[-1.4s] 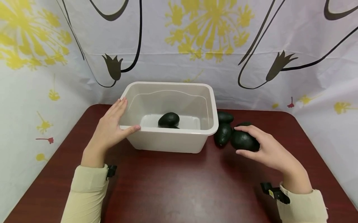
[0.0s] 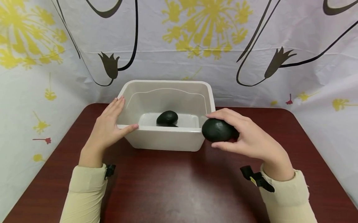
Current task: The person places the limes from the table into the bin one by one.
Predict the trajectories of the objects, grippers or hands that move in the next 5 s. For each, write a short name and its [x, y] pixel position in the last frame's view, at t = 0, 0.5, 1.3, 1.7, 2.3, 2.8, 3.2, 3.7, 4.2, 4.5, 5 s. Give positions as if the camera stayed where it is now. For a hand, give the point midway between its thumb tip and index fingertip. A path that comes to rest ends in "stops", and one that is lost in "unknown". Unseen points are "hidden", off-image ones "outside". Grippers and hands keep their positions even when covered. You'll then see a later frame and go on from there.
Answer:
dark green avocado: [219, 130] [207, 116] [194, 122] stops
right hand: [213, 133] [201, 117] [203, 103] [219, 102] [233, 109] [239, 117] [241, 123] [241, 129] stops

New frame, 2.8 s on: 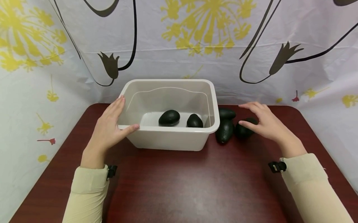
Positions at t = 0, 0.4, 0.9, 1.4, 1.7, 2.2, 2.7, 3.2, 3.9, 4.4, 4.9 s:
dark green avocado: [246, 129] [246, 129] [245, 129] [244, 129] [244, 130] [246, 130] [250, 129] [249, 126] [244, 124] [236, 127] [222, 118]
right hand: [242, 116] [244, 122] [244, 129] [243, 129] [243, 130] [245, 129] [247, 128] [246, 127] [241, 126] [235, 130] [220, 123]

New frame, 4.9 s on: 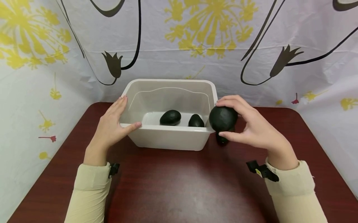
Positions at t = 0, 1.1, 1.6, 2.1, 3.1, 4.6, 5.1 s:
dark green avocado: [223, 118] [195, 117] stops
dark green avocado: [222, 138] [222, 138] [222, 138] [222, 138] [225, 134] [232, 133] [235, 134]
right hand: [221, 122] [218, 106] [231, 109] [230, 120] [225, 133] [230, 134] [233, 137]

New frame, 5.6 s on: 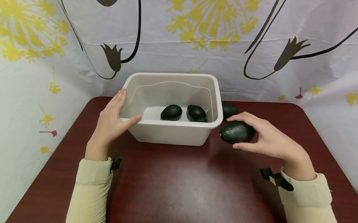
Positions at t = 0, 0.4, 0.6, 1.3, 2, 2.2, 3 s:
dark green avocado: [237, 133] [232, 127] [229, 124] [208, 111] [193, 120] stops
right hand: [233, 135] [228, 130] [226, 128] [205, 112] [211, 102] [221, 98] [231, 100]

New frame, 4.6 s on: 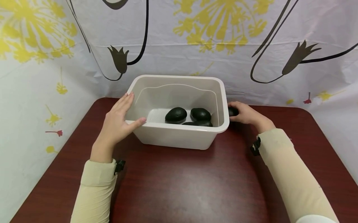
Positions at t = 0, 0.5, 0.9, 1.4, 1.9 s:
dark green avocado: [232, 111] [234, 115] [237, 117] [241, 116] [248, 111]
right hand: [230, 112] [233, 115] [235, 117] [239, 115] [247, 110]

